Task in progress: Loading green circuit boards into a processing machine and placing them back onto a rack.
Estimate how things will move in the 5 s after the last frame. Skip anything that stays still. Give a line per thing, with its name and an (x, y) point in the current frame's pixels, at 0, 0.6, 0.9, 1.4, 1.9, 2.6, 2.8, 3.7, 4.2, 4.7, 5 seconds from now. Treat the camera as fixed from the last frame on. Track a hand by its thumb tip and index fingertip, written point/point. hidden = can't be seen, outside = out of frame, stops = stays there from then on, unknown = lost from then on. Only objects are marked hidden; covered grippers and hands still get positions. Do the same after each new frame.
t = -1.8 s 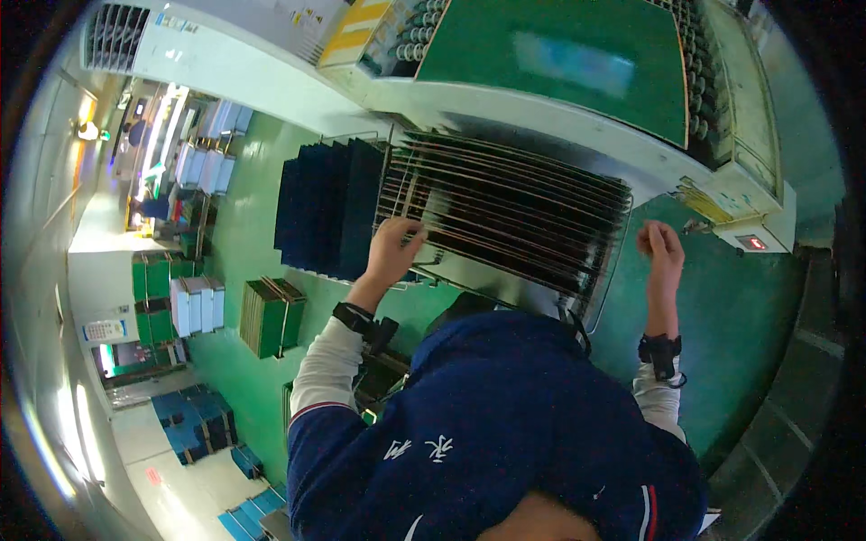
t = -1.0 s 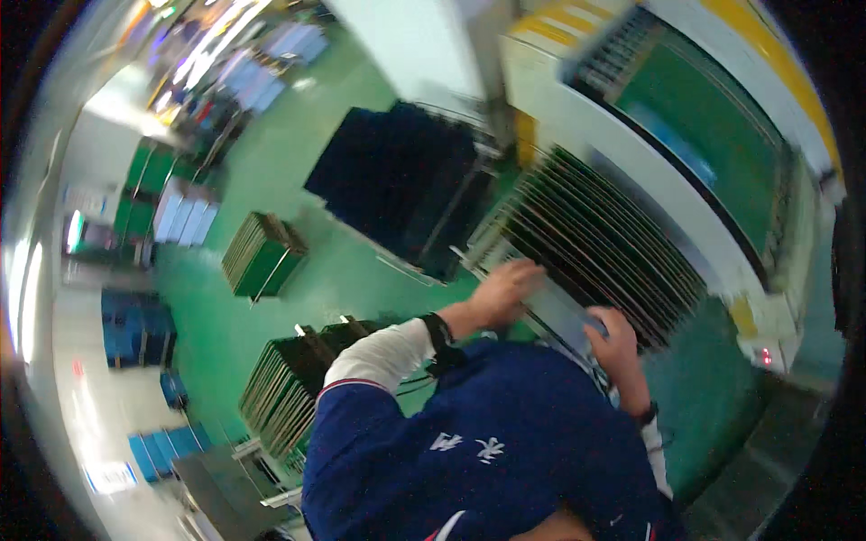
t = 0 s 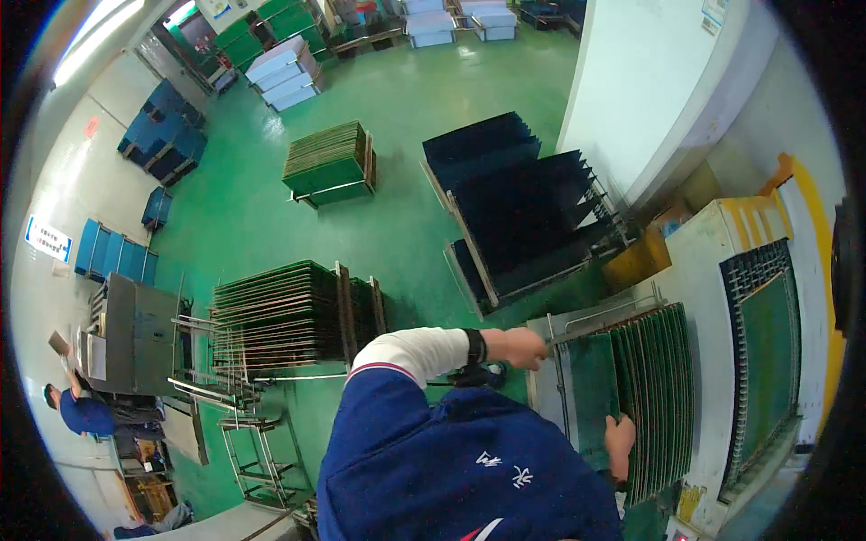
left hand: (531, 370)/(538, 359) (417, 409)/(495, 379) (427, 402)/(497, 378) (448, 388)/(507, 374) (450, 381)/(526, 402) (430, 406)/(520, 395) stops

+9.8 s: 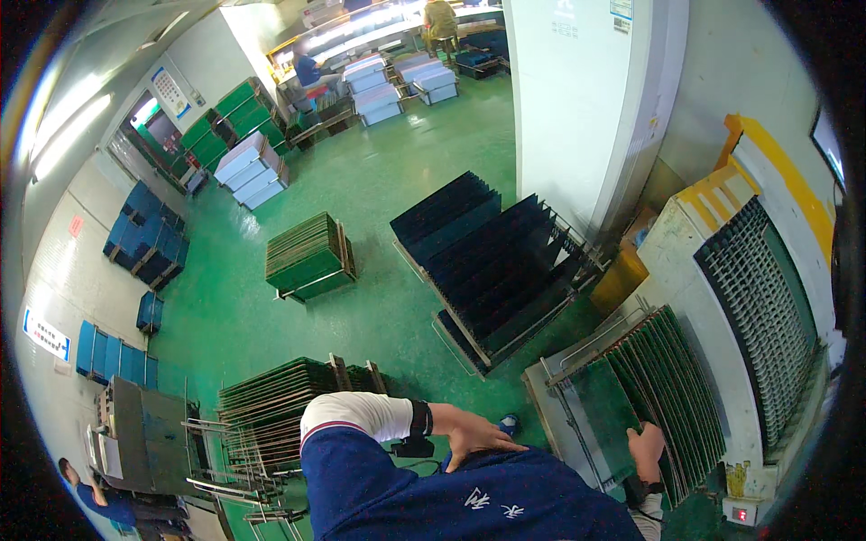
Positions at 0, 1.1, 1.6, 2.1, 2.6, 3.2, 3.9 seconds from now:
green circuit board: (606, 411) (606, 411) (606, 411) (669, 420) (784, 326) (777, 314) (777, 306)
left hand: (437, 473)/(525, 448) (442, 474)/(530, 454) (452, 478)/(543, 453) (471, 480)/(555, 446) (498, 468)/(556, 437) (514, 470)/(540, 441) (525, 481)/(539, 456)
right hand: (630, 432)/(642, 427) (632, 434)/(644, 429) (625, 441)/(636, 435) (719, 451)/(732, 434) (793, 407)/(793, 397) (770, 352)/(764, 351) (754, 334)/(764, 325)

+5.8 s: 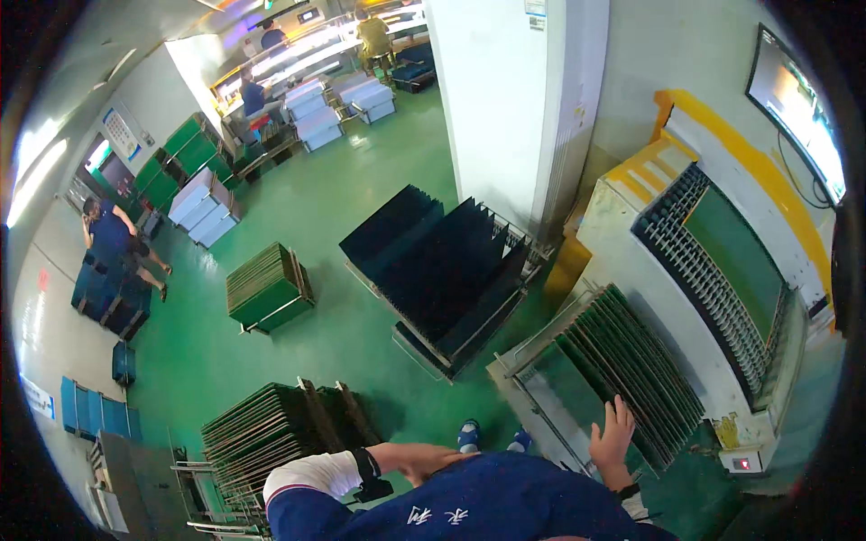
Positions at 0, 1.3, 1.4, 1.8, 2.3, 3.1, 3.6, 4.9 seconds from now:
green circuit board: (575, 388) (575, 388) (575, 388) (583, 396) (619, 377) (722, 301) (699, 303) (706, 294)
left hand: (423, 495)/(476, 455) (412, 488)/(462, 454) (413, 488)/(464, 454) (426, 491)/(477, 451) (441, 484)/(488, 445) (454, 481)/(514, 429) (455, 482)/(517, 428) (456, 488)/(513, 432)
right hand: (595, 428)/(610, 406) (606, 407)/(613, 410) (604, 408)/(611, 409) (599, 413)/(605, 415) (668, 409)/(677, 404) (716, 372)/(712, 367) (698, 357)/(693, 356) (704, 343)/(696, 341)

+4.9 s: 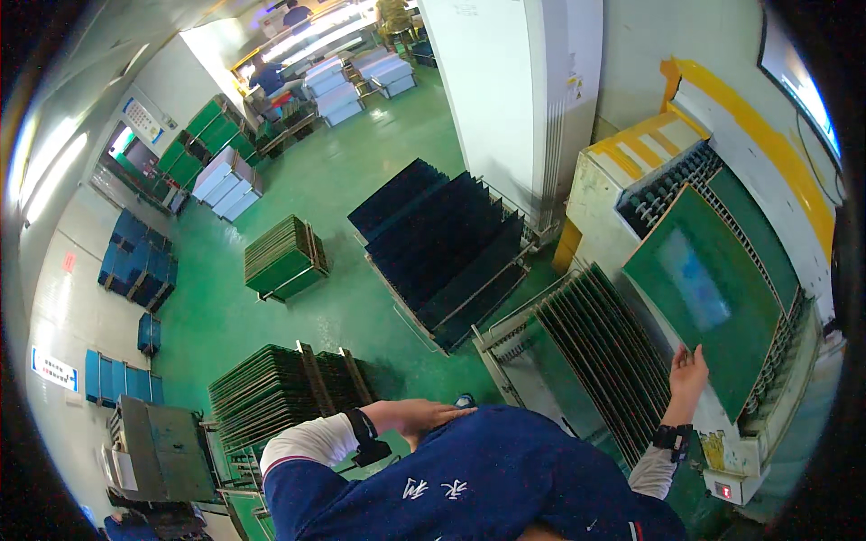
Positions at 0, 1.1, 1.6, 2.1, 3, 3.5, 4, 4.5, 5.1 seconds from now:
green circuit board: (706, 291) (712, 291) (686, 279) stops
left hand: (413, 456)/(474, 410) (414, 459)/(470, 413) (414, 460)/(465, 417) (394, 457)/(450, 420) (366, 459)/(428, 420) (361, 454)/(414, 412) (357, 457)/(409, 411) (357, 455)/(411, 413) (356, 459)/(415, 417)
right hand: (700, 346)/(693, 343) (700, 339)/(688, 341) (595, 387)/(602, 375) (577, 407)/(591, 386) (584, 398)/(595, 389) (603, 396)/(617, 392) (604, 395)/(618, 391) (601, 396)/(618, 388) (607, 392)/(624, 385)

